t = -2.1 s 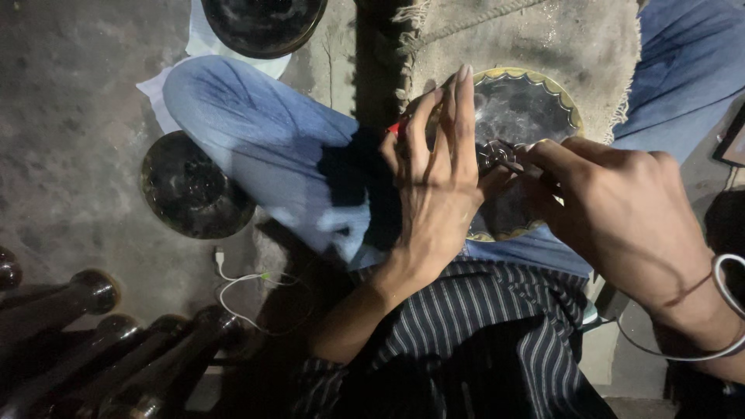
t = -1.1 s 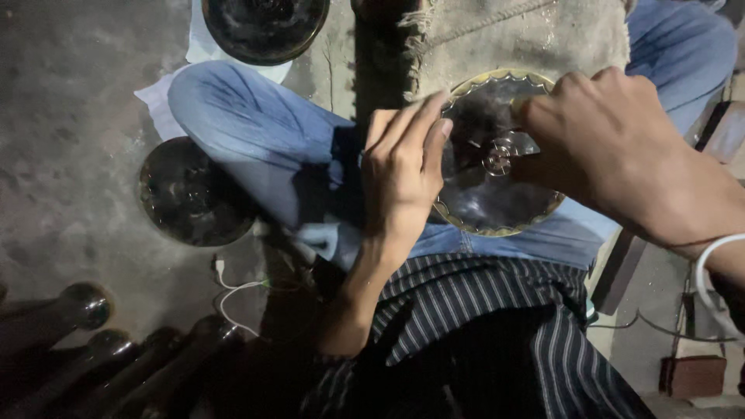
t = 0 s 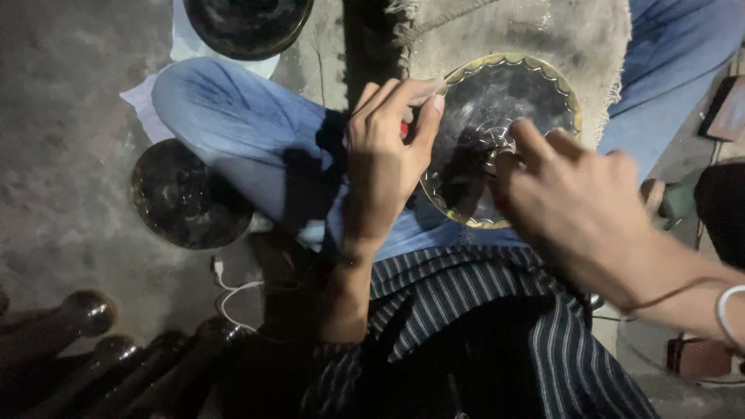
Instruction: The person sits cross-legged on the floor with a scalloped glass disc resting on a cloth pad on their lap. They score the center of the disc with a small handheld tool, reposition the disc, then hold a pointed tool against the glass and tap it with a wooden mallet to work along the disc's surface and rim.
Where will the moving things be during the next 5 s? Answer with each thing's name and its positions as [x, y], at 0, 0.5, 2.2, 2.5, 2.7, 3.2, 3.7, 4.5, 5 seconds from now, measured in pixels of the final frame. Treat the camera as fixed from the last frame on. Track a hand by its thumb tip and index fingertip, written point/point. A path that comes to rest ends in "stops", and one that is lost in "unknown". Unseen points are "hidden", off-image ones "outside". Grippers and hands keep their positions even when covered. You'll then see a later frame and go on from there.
dark disc with scalloped gold rim: [498, 141] [509, 141] outside outside outside stops
dark disc with scalloped gold rim: [190, 194] [190, 194] [190, 194] [190, 194] [190, 194] [208, 186] [207, 180] [540, 125] [533, 122]
metal divider compass: [503, 157] hidden [656, 9] [661, 3] [665, 1] [666, 0] [667, 2] [724, 106] [602, 151]
left hand: [441, 99]/[437, 84] [431, 110]/[432, 73] outside unknown
right hand: [545, 193]/[535, 182] [435, 141]/[439, 139] [660, 14]/[668, 1] [661, 4]/outside [664, 7]/outside outside [667, 8]/outside [728, 99]/[741, 85] [587, 162]/[606, 120]

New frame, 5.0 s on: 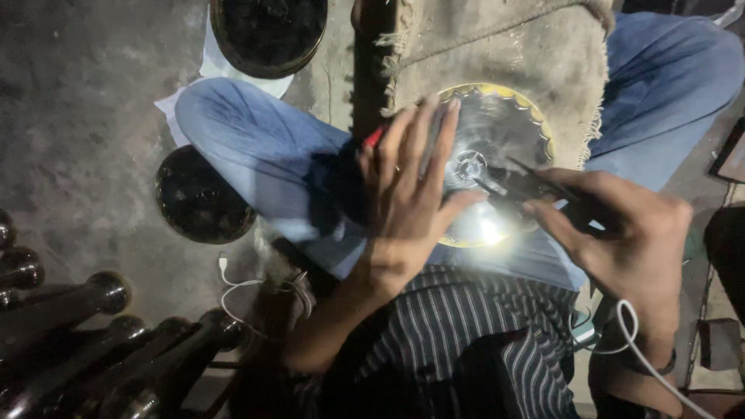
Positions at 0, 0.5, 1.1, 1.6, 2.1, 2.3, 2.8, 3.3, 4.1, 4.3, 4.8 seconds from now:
dark disc with scalloped gold rim: [471, 165] [454, 164] [454, 165] [453, 166] [449, 164] stops
metal divider compass: [547, 196] [517, 184] [508, 179] [498, 180] [497, 179] [496, 179] [492, 181] [485, 181] stops
left hand: [484, 197]/[449, 106] [477, 186]/[413, 102] [472, 186]/[412, 99] [482, 186]/[412, 102] [479, 181]/[410, 98] [480, 180]/[408, 99] [470, 180]/[409, 99] [481, 177]/[412, 98] [481, 177]/[410, 99] [477, 174]/[410, 96] [462, 179]/[410, 95]
right hand: [534, 205]/[552, 167] [500, 206]/[510, 168] [499, 205]/[494, 157] [489, 204]/[490, 165] [489, 200]/[492, 170] [492, 200]/[495, 171] [486, 201]/[485, 164] [483, 200]/[478, 164] [501, 216]/[484, 164] [499, 216]/[482, 166] [487, 201]/[486, 174]

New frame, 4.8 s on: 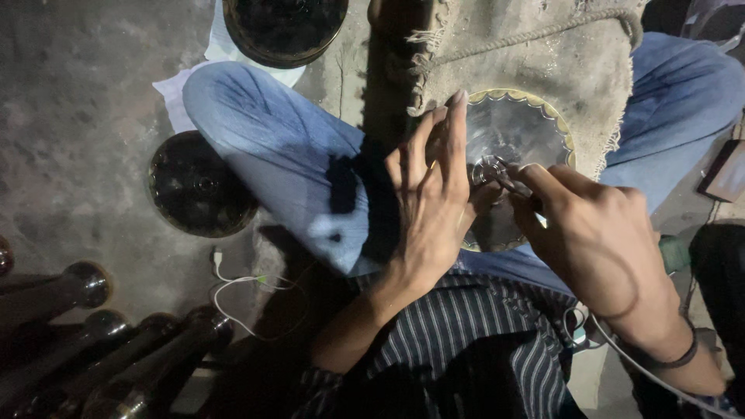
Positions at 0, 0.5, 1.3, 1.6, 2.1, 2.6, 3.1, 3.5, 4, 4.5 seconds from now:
dark disc with scalloped gold rim: [490, 170] [491, 170] [494, 171] [493, 171] [491, 172] [494, 172] [496, 174] [494, 173] [498, 172] [473, 154]
metal divider compass: [520, 186] [515, 180] [515, 124] [506, 152] [502, 162] [498, 171] [517, 159] [556, 136] [618, 98] [675, 94]
left hand: [492, 185]/[456, 98] [506, 181]/[457, 99] [439, 147]/[430, 106] [435, 153]/[424, 112] [431, 125]/[428, 97] [439, 127]/[432, 103] [442, 128]/[437, 119] [440, 143]/[442, 112] [454, 138]/[443, 102] [430, 100]/[427, 88]
right hand: [520, 208]/[521, 181] [522, 204]/[518, 170] [547, 168]/[556, 150] [503, 183]/[537, 148] [479, 199]/[478, 194] [531, 212]/[529, 202] [557, 184]/[556, 167] [509, 160]/[522, 155] [619, 111]/[636, 96] [651, 84]/[656, 98]

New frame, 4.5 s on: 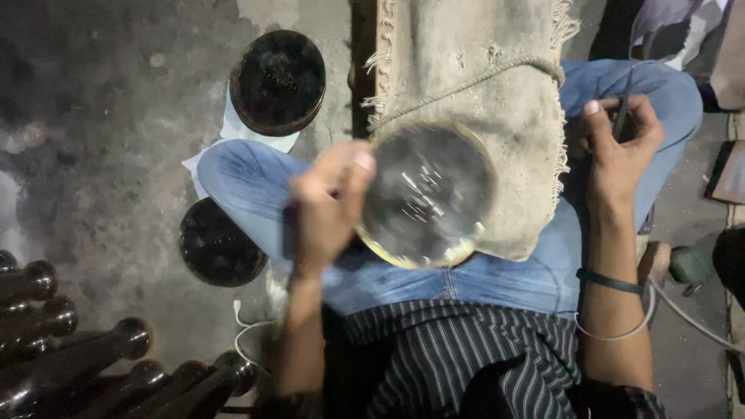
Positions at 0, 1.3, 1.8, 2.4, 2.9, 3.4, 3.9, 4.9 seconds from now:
dark disc with scalloped gold rim: [424, 194] [270, 88] stops
dark disc with scalloped gold rim: [223, 241] [223, 241] [220, 243] [151, 226] [396, 204] [456, 194] [457, 206] [453, 204]
metal divider compass: [619, 114] [620, 113] [620, 116] [631, 121] [629, 184] [586, 215] [539, 221] [504, 219]
left hand: [366, 157]/[367, 146] [206, 103]/[196, 90] [207, 226]/[196, 211] [92, 230]/[84, 232] [322, 169]/[334, 153] [430, 152]/[430, 125] [467, 220]/[438, 151] [468, 221]/[389, 159]
right hand: [594, 108]/[604, 120] [591, 105]/[598, 119] [593, 110]/[603, 120] [600, 125]/[636, 114] [600, 182]/[621, 171] [566, 212]/[588, 189] [520, 221]/[536, 189] [486, 223]/[495, 201]

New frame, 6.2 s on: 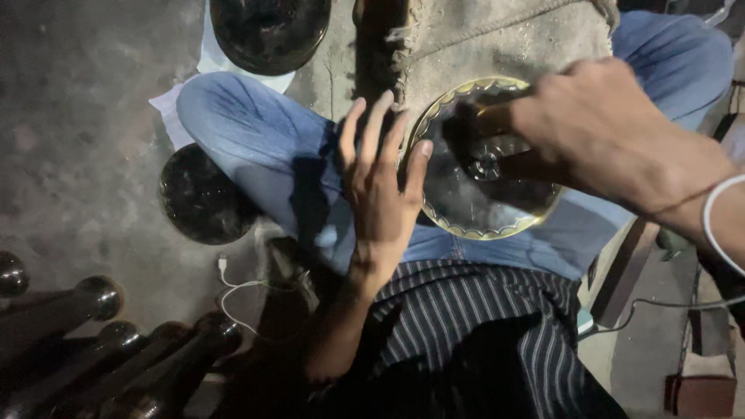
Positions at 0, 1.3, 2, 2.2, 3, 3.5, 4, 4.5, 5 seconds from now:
dark disc with scalloped gold rim: [487, 158] [487, 158] [487, 161] [489, 159] [442, 126] outside outside stops
metal divider compass: [495, 130] [499, 167] hidden hidden [675, 88] [673, 87] stops
left hand: [426, 146]/[409, 115] [438, 107]/[420, 112] [434, 116]/[421, 117] [438, 112]/[421, 108] [361, 87]/[356, 78] outside [156, 58]/[130, 47] [191, 184]/[144, 165] [141, 182]/[135, 177]
right hand: [536, 136]/[552, 130] [537, 200]/[528, 195] [540, 142]/[518, 129] [471, 169]/[479, 152] [642, 87]/[688, 68] [639, 92]/[697, 80] [644, 90]/[702, 74] [641, 93]/[692, 81] [639, 98]/[690, 80]

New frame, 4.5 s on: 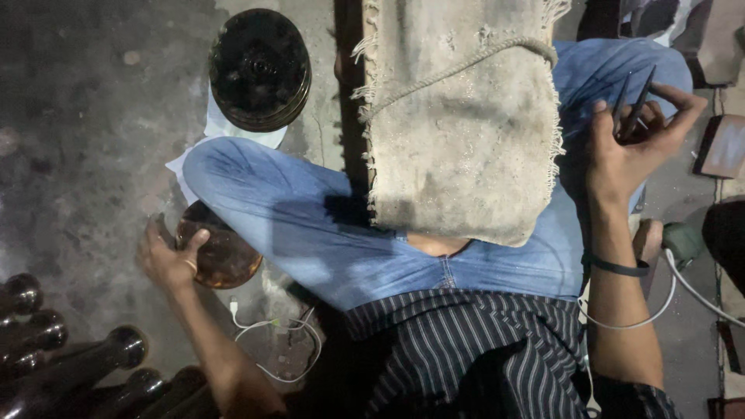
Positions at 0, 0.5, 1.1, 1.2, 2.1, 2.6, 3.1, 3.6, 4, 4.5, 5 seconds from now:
dark disc with scalloped gold rim: [220, 244] [203, 242] [232, 215] [344, 209] [442, 192] [439, 192] stops
metal divider compass: [629, 111] [631, 111] [620, 105] [619, 111] [500, 198] [490, 197] [482, 200] [477, 200] [475, 200] stops
left hand: [202, 236]/[159, 224] [158, 239]/[152, 235] [150, 200]/[151, 190] [276, 170]/[280, 151] [455, 209]/[402, 138] [457, 209]/[388, 138] [452, 212]/[388, 138] [460, 204]/[388, 138] [463, 207]/[387, 139] [463, 204]/[388, 139] [458, 202]/[388, 138]
right hand: [604, 115]/[650, 101] [604, 120]/[648, 99] [610, 93]/[619, 91] [604, 103]/[630, 95] [488, 210]/[498, 183] [477, 210]/[484, 184] [483, 227]/[475, 191] [476, 227]/[480, 199] stops

